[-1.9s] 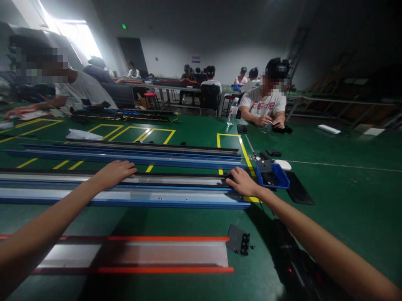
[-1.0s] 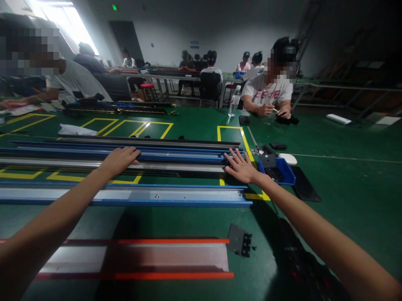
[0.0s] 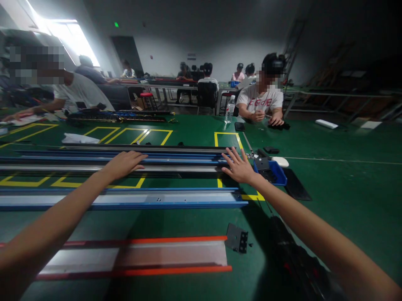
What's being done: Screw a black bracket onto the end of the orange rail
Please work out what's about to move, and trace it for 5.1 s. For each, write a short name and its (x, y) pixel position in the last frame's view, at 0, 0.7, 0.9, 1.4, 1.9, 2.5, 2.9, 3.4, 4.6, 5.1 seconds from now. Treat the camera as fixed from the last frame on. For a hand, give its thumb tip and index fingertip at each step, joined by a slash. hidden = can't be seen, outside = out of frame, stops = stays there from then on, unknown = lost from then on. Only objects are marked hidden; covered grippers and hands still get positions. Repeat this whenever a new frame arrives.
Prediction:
blue rail with white inside: (121, 199) (115, 199) (116, 198) (115, 200) (116, 198) (119, 192) (120, 188) (122, 185) (116, 182) (116, 182)
black smartphone: (296, 185) (296, 185) (296, 185) (296, 185) (296, 185) (296, 185) (296, 185) (296, 185) (288, 175) (289, 177)
left hand: (144, 166)/(146, 159) (100, 191)/(109, 189) (101, 190)/(108, 191) (98, 190)/(107, 191) (100, 191)/(109, 191) (119, 185)/(120, 187) (121, 180)/(123, 182) (126, 174)/(132, 166) (125, 175)/(123, 165) (154, 226)/(162, 212)
right hand: (221, 170)/(220, 154) (217, 208)/(214, 183) (217, 209)/(215, 183) (217, 209)/(214, 184) (219, 209)/(217, 184) (226, 201)/(223, 178) (226, 197)/(222, 175) (225, 193)/(220, 170) (283, 179)/(296, 182) unknown

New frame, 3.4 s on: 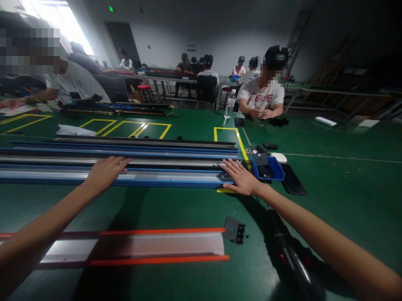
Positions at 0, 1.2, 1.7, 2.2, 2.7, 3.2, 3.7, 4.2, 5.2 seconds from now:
blue rail with white inside: (121, 177) (131, 188) stops
orange rail: (115, 247) (115, 247) (115, 247) (115, 247) (93, 248) (116, 247) (122, 250) (101, 239) (110, 237)
black smartphone: (293, 180) (286, 170) (287, 172) (288, 173) (289, 175) (293, 182) stops
left hand: (124, 167)/(130, 159) (124, 168)/(121, 158) (153, 217)/(161, 204) (186, 253)/(194, 240) (218, 277)/(216, 232) (216, 266)/(213, 230) (212, 266)/(212, 235) (204, 259)/(207, 228) (205, 255)/(204, 229)
right hand: (223, 187)/(219, 165) (281, 174)/(293, 177) unknown

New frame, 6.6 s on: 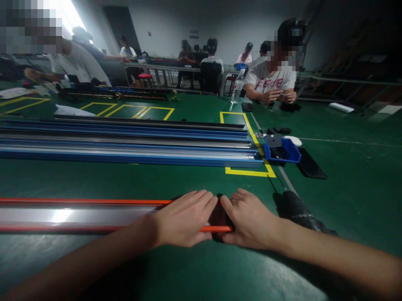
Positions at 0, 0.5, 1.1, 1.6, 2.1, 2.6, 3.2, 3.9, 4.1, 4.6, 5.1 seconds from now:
orange rail: (116, 216) (121, 200) (125, 202) (128, 203) (119, 200) (114, 200) (120, 199) (117, 200) (119, 199) (125, 198) (124, 198)
black bracket: (251, 210) (251, 210) (251, 210) (250, 211) (248, 213) (230, 214) (229, 210) (210, 205) (209, 207) (213, 209) (213, 209)
black cordless drill: (308, 219) (308, 219) (308, 219) (308, 219) (308, 219) (308, 219) (308, 219) (308, 219) (308, 219) (308, 219) (328, 251)
left hand: (211, 234)/(213, 209) (206, 221)/(210, 200) (193, 223)/(199, 192) (198, 224)/(201, 198) (195, 225)/(201, 196) (196, 225)/(199, 197) (195, 223)/(198, 199) (199, 224)/(204, 195) (214, 231)/(220, 190) (214, 220)/(218, 195) (233, 228)/(233, 188)
right hand: (221, 234)/(225, 210) (214, 227)/(218, 199) (256, 205)/(252, 193) (256, 213)/(254, 200) (259, 201)/(248, 198) (240, 200)/(225, 194) (230, 204)/(234, 201) (219, 204)/(218, 203) (217, 203)/(220, 204) (332, 209)/(311, 197) (346, 266)/(322, 231)

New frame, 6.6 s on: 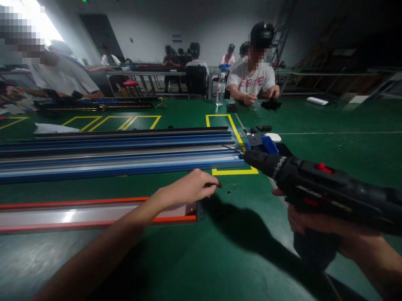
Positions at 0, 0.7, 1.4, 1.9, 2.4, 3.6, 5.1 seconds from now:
black cordless drill: (320, 196) (265, 199) (265, 202) (264, 202) (264, 202) (264, 204) (264, 206)
small black screw: (219, 186) (192, 173) (198, 182) stops
left hand: (218, 188)/(222, 192) (193, 166)/(189, 171) (198, 178)/(194, 180) (198, 178)/(196, 183) (198, 178)/(196, 183) (197, 179)/(196, 183) (194, 178)/(194, 182)
right hand: (300, 212)/(276, 190) (272, 209)/(252, 210) (271, 215)/(249, 213) (271, 213)/(247, 212) (271, 215)/(247, 213) (272, 214)/(266, 227) (269, 218)/(247, 218)

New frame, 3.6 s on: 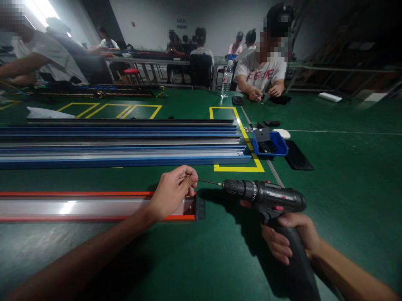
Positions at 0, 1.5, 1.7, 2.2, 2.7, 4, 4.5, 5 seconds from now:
black cordless drill: (273, 207) (273, 210) (275, 212) (285, 204) (281, 201) (278, 203) stops
small black screw: (198, 181) (197, 179) (196, 179) hidden hidden (191, 172) (196, 172) (197, 174)
left hand: (198, 175)/(196, 180) (194, 174)/(194, 179) (194, 175)/(193, 179) (203, 189)/(202, 193) (211, 215)/(206, 216) (191, 171)/(187, 178) (195, 168)/(194, 169) (197, 171)/(196, 171)
right hand: (281, 219)/(274, 233) (278, 223)/(251, 221) (279, 223)/(259, 227) (294, 215)/(274, 213) (287, 212)/(267, 211) (281, 212)/(263, 213) (281, 212)/(263, 216) (280, 212)/(263, 216)

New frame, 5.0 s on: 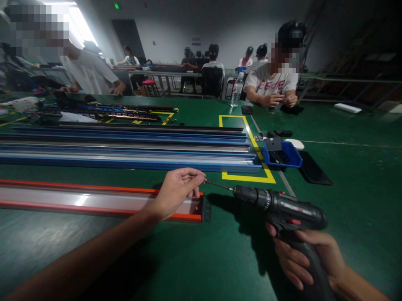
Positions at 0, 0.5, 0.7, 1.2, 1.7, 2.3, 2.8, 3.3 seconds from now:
orange rail: (102, 201) (102, 201) (102, 201) (102, 201) (102, 201) (108, 198) (114, 195) (116, 195)
black bracket: (206, 210) (206, 210) (206, 210) (206, 210) (206, 210) (206, 205) (205, 202) (205, 200)
black cordless drill: (289, 217) (289, 218) (288, 217) (289, 216) (304, 208) (304, 208) (295, 215) (293, 217)
small black screw: (205, 181) (206, 181) (207, 182) (209, 185) (221, 154) (217, 169) (212, 198) (211, 204)
left hand: (206, 178)/(204, 178) (208, 176)/(206, 179) (208, 179)/(207, 179) (208, 181)/(206, 171) (206, 232)/(213, 187) (204, 218)/(211, 187) (203, 213)/(208, 182) (203, 213)/(208, 184)
right hand: (295, 230)/(275, 232) (295, 230)/(275, 232) (293, 230)/(275, 231) (292, 229)/(274, 233) (306, 218)/(287, 216) (308, 228)/(287, 219) (305, 237)/(284, 233) (304, 241)/(283, 236)

